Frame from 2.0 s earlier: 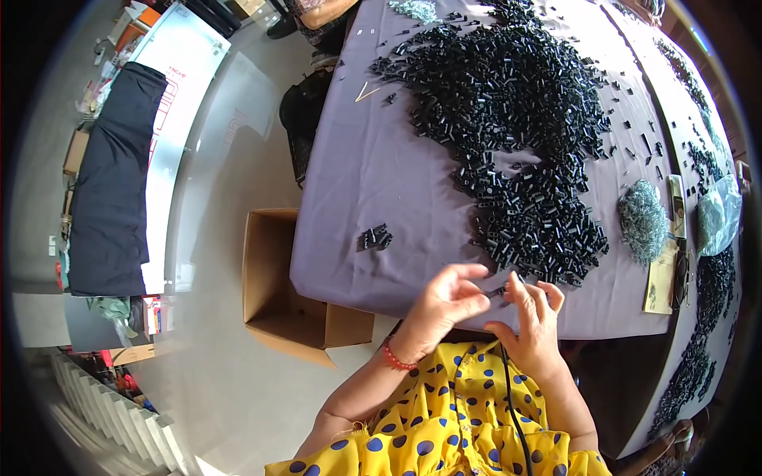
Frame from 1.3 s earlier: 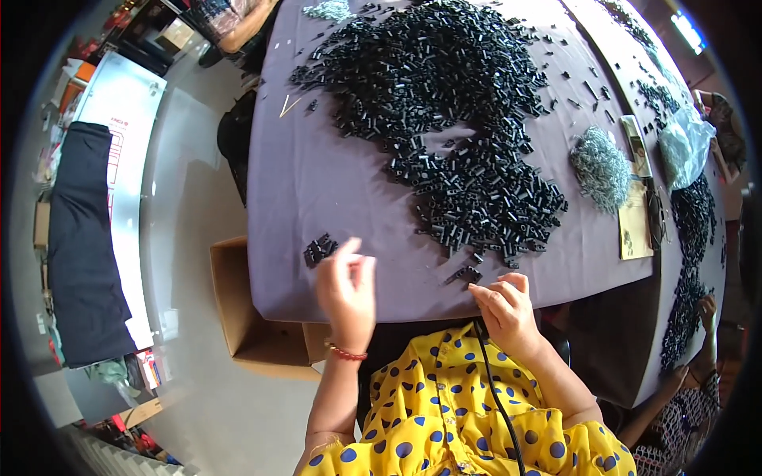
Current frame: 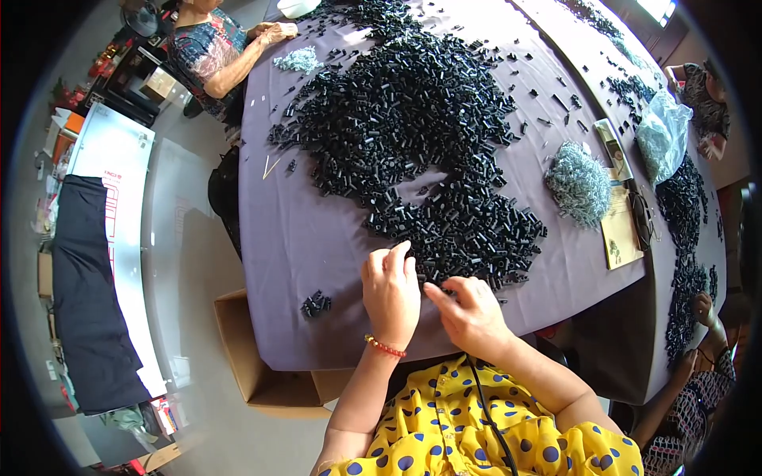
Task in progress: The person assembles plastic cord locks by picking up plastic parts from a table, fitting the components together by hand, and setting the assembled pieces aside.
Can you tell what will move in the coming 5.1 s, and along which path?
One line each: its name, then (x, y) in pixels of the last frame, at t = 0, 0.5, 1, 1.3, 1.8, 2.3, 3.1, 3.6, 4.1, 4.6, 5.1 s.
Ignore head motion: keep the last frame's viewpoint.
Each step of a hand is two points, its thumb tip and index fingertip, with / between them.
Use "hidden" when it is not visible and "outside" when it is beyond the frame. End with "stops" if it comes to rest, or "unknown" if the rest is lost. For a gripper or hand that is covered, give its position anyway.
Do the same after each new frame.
black plastic cord lock body: hidden hidden hidden hidden hidden hidden hidden (436, 309) (446, 312) (456, 316) hidden
left hand: (409, 259)/(406, 245) (433, 248)/(431, 233) (434, 280)/(431, 267) (419, 289)/(417, 279) (419, 286)/(415, 271) (418, 298)/(414, 289) (439, 313)/(437, 304) (436, 314)/(434, 306) unknown
right hand: (448, 309)/(431, 287) (449, 281)/(442, 251) (460, 293)/(447, 259) (474, 307)/(457, 282) (470, 323)/(453, 305) (466, 312)/(454, 286) (504, 283)/(498, 256) (555, 233)/(550, 203) (565, 250)/(561, 223) (568, 260)/(563, 235) (568, 265)/(565, 240)

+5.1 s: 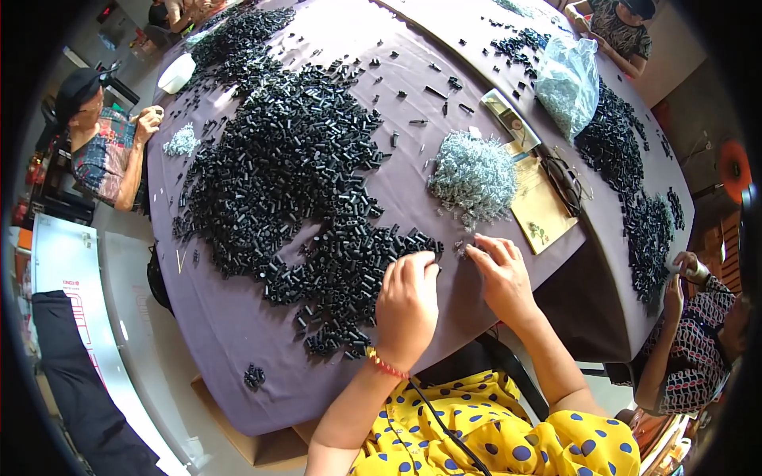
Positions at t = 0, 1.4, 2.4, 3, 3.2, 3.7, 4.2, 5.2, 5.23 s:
black plastic cord lock body: hidden hidden (419, 354) (378, 367) (377, 366) (381, 364) (386, 364) (362, 377) (361, 377)
small metal spring: hidden hidden hidden (399, 341) (386, 351) (376, 359) hidden hidden hidden
left hand: (433, 267)/(428, 257) (455, 310)/(455, 298) (424, 358)/(419, 349) (372, 368)/(380, 358) (374, 372)/(375, 359) (376, 369)/(377, 359) (380, 368)/(380, 359) (355, 380)/(359, 372) (354, 380)/(358, 372)
right hand: (487, 265)/(472, 243) (507, 280)/(495, 256) (499, 296)/(502, 293) (406, 346)/(402, 339) (394, 358)/(388, 352) (389, 362)/(373, 352) (391, 364)/(371, 353) (386, 354)/(352, 336) (382, 352)/(349, 333)

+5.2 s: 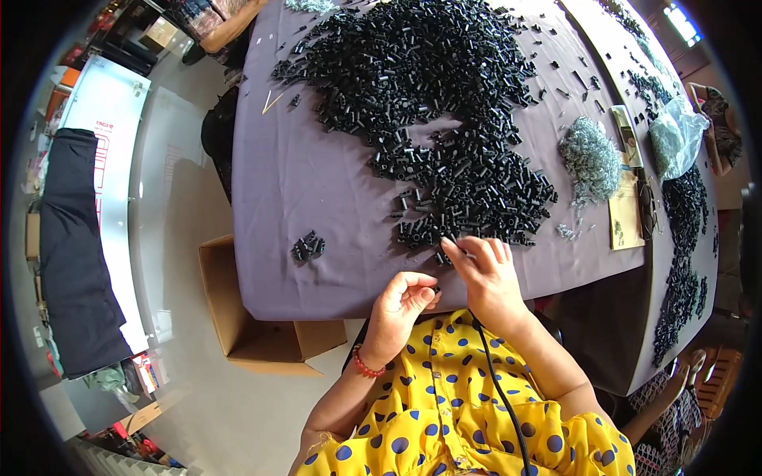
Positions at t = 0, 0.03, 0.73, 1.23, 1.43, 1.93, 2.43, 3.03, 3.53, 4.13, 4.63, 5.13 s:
black plastic cord lock body: (435, 289) (434, 288) (425, 277) (424, 277) (423, 277) (423, 279) (423, 278) (423, 278) (442, 277) (465, 279) stops
black plastic cord lock plunger: hidden hidden hidden hidden hidden hidden hidden hidden (482, 258) (491, 274) (488, 272) (485, 273)
right hand: (468, 274)/(450, 240) (465, 270)/(447, 235) (483, 282)/(465, 251) (492, 299)/(474, 277) (493, 295)/(477, 270) (473, 263)/(469, 250) (451, 263)/(450, 252) (449, 256)/(456, 253) (486, 263)/(492, 259) (499, 273)/(494, 266) (499, 267)/(492, 259) (496, 270)/(488, 262)

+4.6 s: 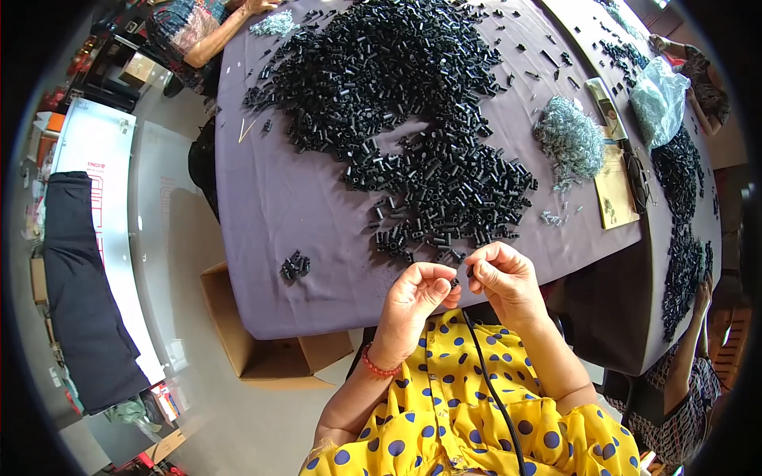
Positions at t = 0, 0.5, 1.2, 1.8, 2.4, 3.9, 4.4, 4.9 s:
left hand: (442, 281)/(449, 273) (440, 282)/(448, 274) (443, 280)/(448, 271) (442, 282)/(447, 270) (446, 284)/(443, 265) (441, 274)/(444, 260) stops
right hand: (480, 265)/(473, 257) (478, 268)/(469, 261) (472, 275)/(466, 260) (466, 277)/(463, 263) (465, 280)/(460, 266) (452, 293)/(453, 267) stops

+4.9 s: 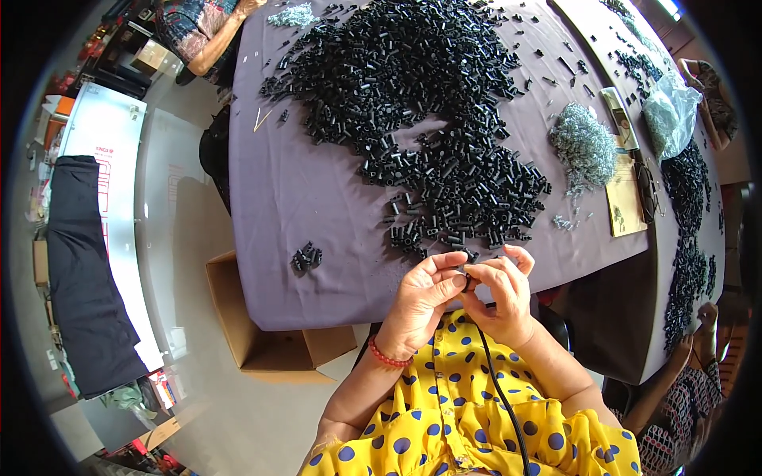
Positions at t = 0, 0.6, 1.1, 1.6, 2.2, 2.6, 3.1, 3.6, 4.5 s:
left hand: (456, 277)/(460, 255) (457, 276)/(461, 256) (459, 279)/(464, 258) (362, 262)/(348, 244) (294, 264)/(277, 252) (428, 273)/(428, 263) (438, 271)/(437, 265) (437, 278)/(436, 254) (442, 281)/(441, 257)
right hand: (467, 291)/(467, 267) (464, 294)/(467, 263) (466, 296)/(468, 277) (481, 278)/(473, 261) (474, 288)/(465, 279) (473, 290)/(464, 282) (478, 291)/(470, 282) (559, 238)/(563, 232) (555, 236)/(561, 232)

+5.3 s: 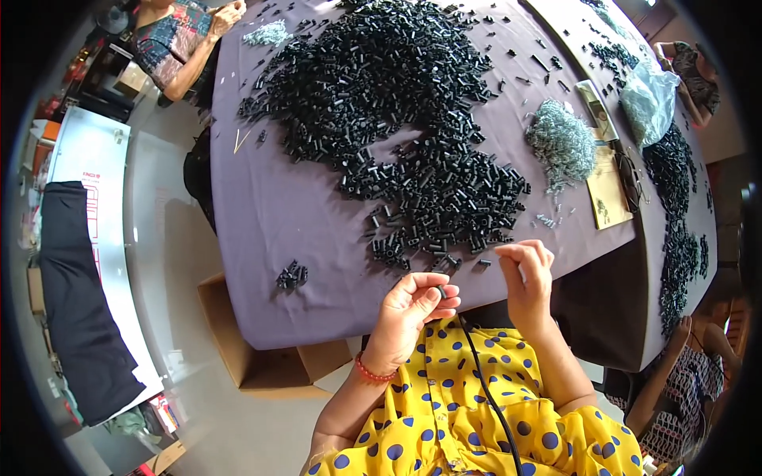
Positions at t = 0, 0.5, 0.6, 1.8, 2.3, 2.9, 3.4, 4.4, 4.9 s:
black plastic cord lock body: (442, 293) (440, 292) (441, 290) (455, 287) (452, 296) (416, 297) stops
left hand: (433, 288)/(443, 279) (432, 293)/(443, 274) (430, 290)/(442, 276) (445, 292)/(447, 281) (438, 297)/(443, 289) (407, 297)/(410, 292) stops
right hand: (501, 260)/(500, 253) (461, 290)/(460, 286) (461, 292)/(464, 285) (467, 287)/(461, 274) (463, 293)/(456, 285) (446, 271)/(425, 246) (456, 254)/(438, 222) (450, 278)/(427, 247) (473, 286)/(446, 262)

